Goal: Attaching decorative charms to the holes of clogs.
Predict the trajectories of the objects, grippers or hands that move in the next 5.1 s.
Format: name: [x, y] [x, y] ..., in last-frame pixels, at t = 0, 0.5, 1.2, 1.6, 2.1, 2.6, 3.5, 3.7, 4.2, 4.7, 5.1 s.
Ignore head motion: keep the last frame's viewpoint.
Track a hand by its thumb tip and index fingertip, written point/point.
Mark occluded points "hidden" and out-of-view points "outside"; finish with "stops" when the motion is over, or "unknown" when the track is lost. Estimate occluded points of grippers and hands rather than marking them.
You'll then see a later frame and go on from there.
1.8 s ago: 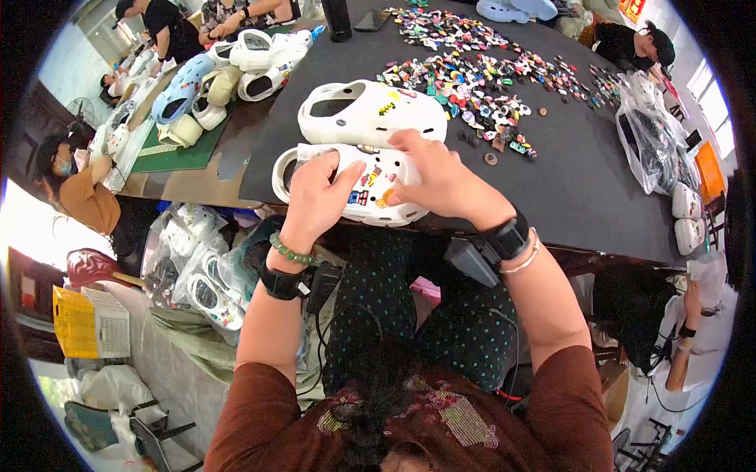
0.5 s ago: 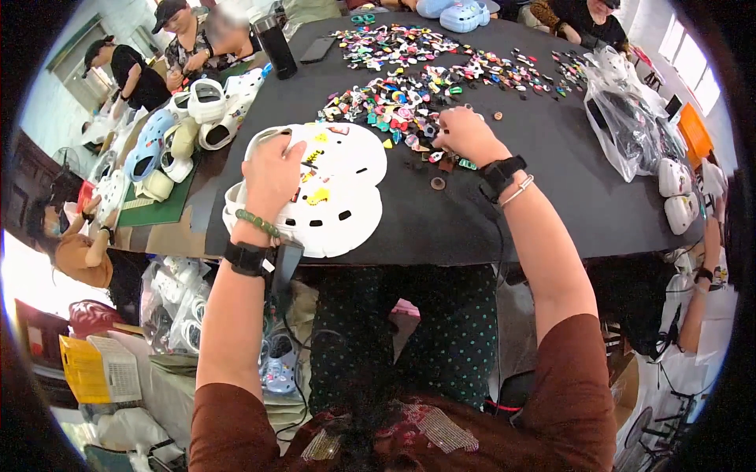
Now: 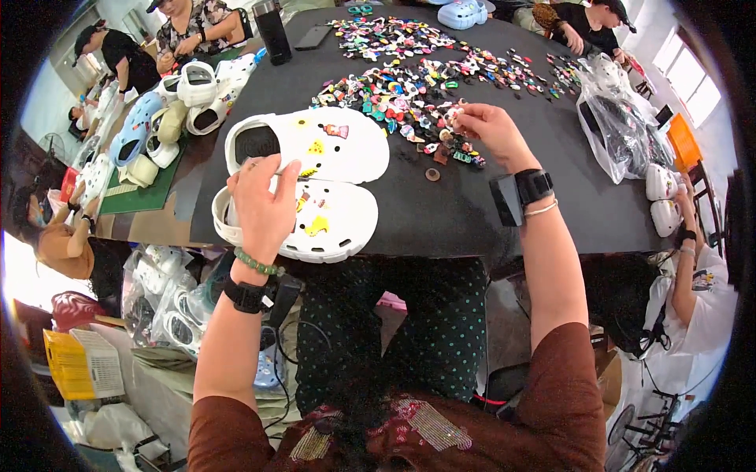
small red and white charm: [457, 119] [409, 125] [354, 151] [352, 152] [349, 153] [351, 152] [355, 150] [348, 150] [353, 156] [352, 152] [343, 148]
left hand: [296, 167]/[285, 163] [305, 168]/[292, 164] [309, 170]/[298, 166] [310, 175]/[300, 170] [309, 176]/[298, 173] [308, 171]/[297, 168] [310, 170]/[298, 166] [310, 171]/[298, 167] [311, 177]/[298, 174] [309, 172]/[299, 168] [305, 163]/[294, 157]
right hand: [456, 115]/[452, 119] [405, 124]/[403, 123] [351, 158]/[359, 148] [354, 146]/[342, 92] [347, 151]/[350, 108] [342, 153]/[354, 116] [357, 157]/[362, 144] [352, 152]/[352, 139] [351, 157]/[332, 105] [346, 155]/[343, 112] [383, 163]/[391, 136]

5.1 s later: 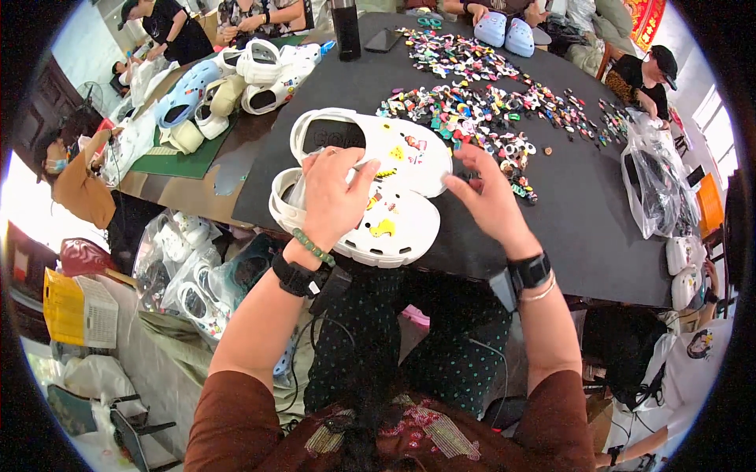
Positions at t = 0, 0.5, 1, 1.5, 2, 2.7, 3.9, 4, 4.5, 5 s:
white clog with blue and yellow charms: [359, 219] [363, 211] [361, 213] [359, 221] [359, 221] [358, 221] [331, 196] [319, 186] [329, 181] [334, 179]
white clog with pink and yellow charms: [372, 149] [377, 148] [372, 150] [373, 152] [373, 152] [371, 152] [324, 129] [309, 125] [315, 126] [312, 131]
small red and white charm: [415, 159] [403, 142] [392, 144] [396, 148] [396, 148] [401, 147] [372, 121] [355, 114] [352, 114] [344, 112]
left hand: [375, 166]/[364, 157] [365, 147]/[354, 141] [356, 151]/[343, 146] [343, 155]/[347, 143] [298, 199]/[328, 153] [311, 189]/[321, 169] [289, 172]/[298, 153] [281, 166]/[289, 147] [312, 173]/[296, 154] [321, 165]/[301, 157]
right hand: [448, 182]/[458, 156] [453, 223]/[462, 204] [447, 220]/[454, 206] [452, 217]/[457, 204] [454, 218]/[458, 204] [459, 220]/[462, 206] [468, 224]/[469, 211] stops

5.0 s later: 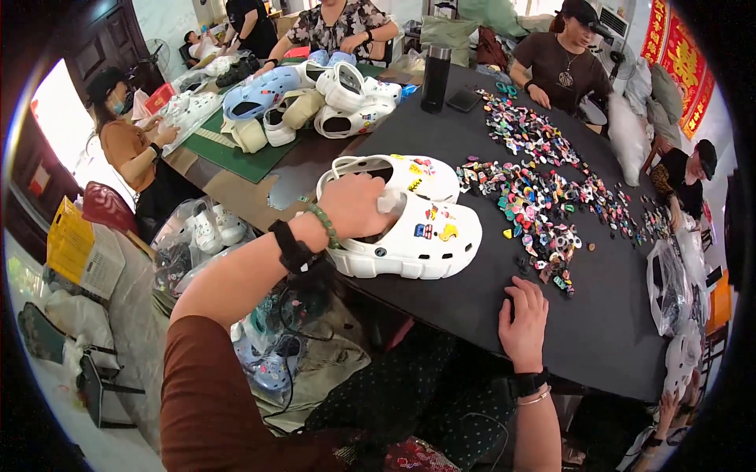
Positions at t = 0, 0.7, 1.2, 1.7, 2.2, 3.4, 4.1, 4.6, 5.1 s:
white clog with blue and yellow charms: [406, 236] [400, 235] [383, 136] [319, 55] [316, 63] stops
white clog with pink and yellow charms: [395, 182] [393, 179] [399, 99] [350, 82] [355, 70] stops
white clog with butterfly and flower charms: hidden hidden hidden hidden hidden hidden [218, 225] [218, 225] [241, 282]
white clog with round charms: hidden hidden hidden hidden hidden hidden [184, 245] [184, 245] [204, 280]
clear plastic shoe bag: hidden hidden hidden hidden hidden hidden [203, 232] [203, 232] [225, 280]
left hand: [391, 215]/[372, 200] [351, 208]/[357, 196] [340, 119]/[338, 113] [335, 81]/[333, 76] [272, 131]/[271, 129] [191, 286]/[191, 285] [279, 307]/[266, 310] [224, 279]/[201, 275] [228, 277]/[212, 271]
right hand: [509, 303]/[512, 292] [508, 302]/[511, 291] [510, 308]/[512, 295] [507, 308]/[510, 295] [506, 306]/[509, 293] [517, 296]/[517, 283] [524, 297]/[523, 283] stops

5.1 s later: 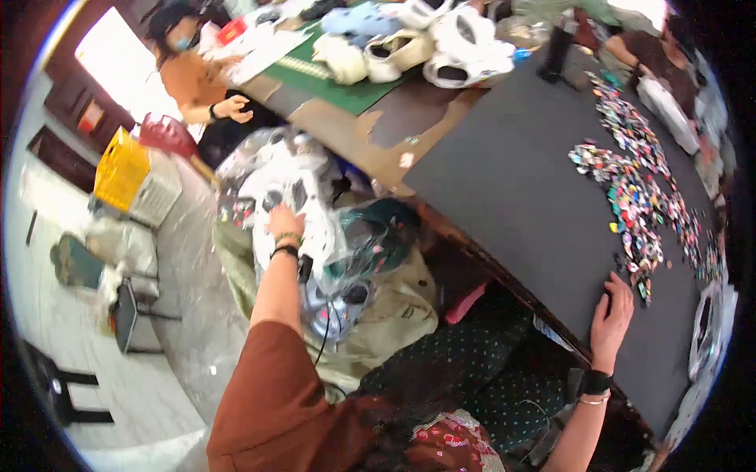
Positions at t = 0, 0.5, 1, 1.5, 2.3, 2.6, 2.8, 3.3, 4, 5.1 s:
white clog with butterfly and flower charms: [313, 224] [305, 227] [367, 136] [556, 253] [539, 267] [539, 267] [539, 267] [543, 269] [546, 268] [536, 318]
white clog with round charms: [272, 218] [263, 210] [312, 89] [574, 207] [551, 198] [551, 198] [551, 198] [551, 202] [549, 201] [564, 231]
clear plastic shoe bag: [295, 221] [285, 215] [344, 104] [559, 230] [545, 232] [545, 232] [551, 232] [546, 233] [551, 235] [557, 266]
left hand: [300, 217]/[282, 210] [271, 217]/[264, 218] [295, 97]/[309, 85] [562, 188]/[580, 200] [444, 223]/[426, 172] [442, 255]/[438, 243] [456, 259]/[455, 245] [443, 227]/[448, 224] [466, 238]/[471, 232] [465, 233]/[491, 241]
right hand: [606, 296]/[608, 285] [596, 298]/[600, 288] [595, 295]/[600, 284] [590, 293]/[600, 277] [589, 293]/[596, 276] [608, 289]/[616, 277] [647, 289]/[647, 278] [631, 284]/[626, 271] [634, 249]/[630, 219] [613, 312]/[615, 279]

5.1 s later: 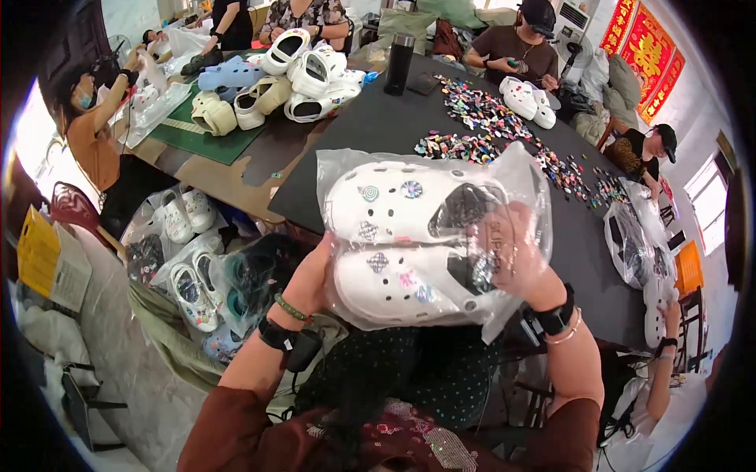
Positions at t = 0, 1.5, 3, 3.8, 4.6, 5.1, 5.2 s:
white clog with butterfly and flower charms: [416, 283] [434, 231] [432, 222] stops
white clog with round charms: [413, 204] [467, 187] [469, 200] stops
clear plastic shoe bag: [431, 242] [251, 196] [357, 274] [334, 292] [183, 90] [236, 168] [236, 168]
left hand: [330, 231]/[357, 234] [197, 244]/[193, 230] [370, 323]/[369, 285] [309, 315]/[320, 294] [266, 99]/[252, 85] [400, 211]/[400, 203] [432, 225]/[421, 217]
right hand: [492, 257]/[476, 226] [473, 231]/[489, 232] [392, 390]/[435, 302] [394, 369]/[387, 327] [418, 389]/[421, 367] [437, 387]/[440, 370] [440, 391]/[443, 374]

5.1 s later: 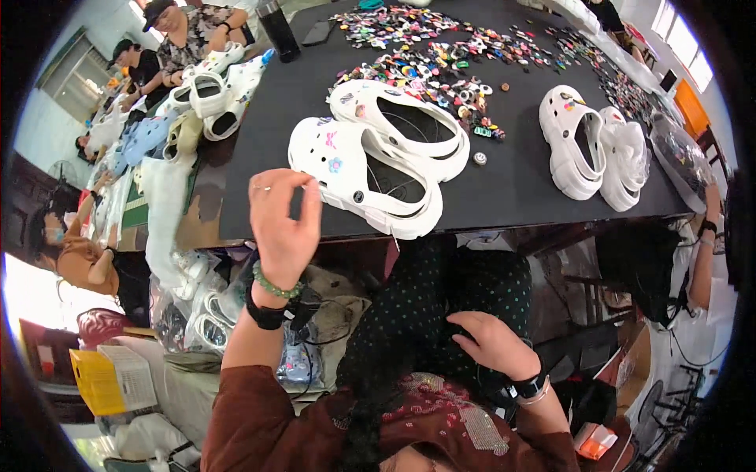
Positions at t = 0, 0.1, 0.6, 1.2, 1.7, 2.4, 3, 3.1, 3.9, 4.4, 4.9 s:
white tissue: hidden hidden hidden hidden hidden hidden [589, 373] [575, 341] [556, 360] outside hidden
left hand: [314, 185]/[308, 177] [352, 183]/[337, 180] [384, 191]/[387, 184] [388, 182]/[382, 155] [395, 163]/[381, 140] [388, 168]/[390, 155] [478, 293]/[492, 285] [508, 309]/[524, 287] [466, 311]/[478, 316] outside outside
right hand: [456, 340]/[453, 321] [462, 342]/[459, 323] [478, 345]/[477, 326] [519, 346]/[522, 334] [496, 431]/[499, 431] [549, 468]/[553, 469] [591, 385]/[599, 376] [577, 349]/[585, 336] [600, 366]/[600, 344] outside outside

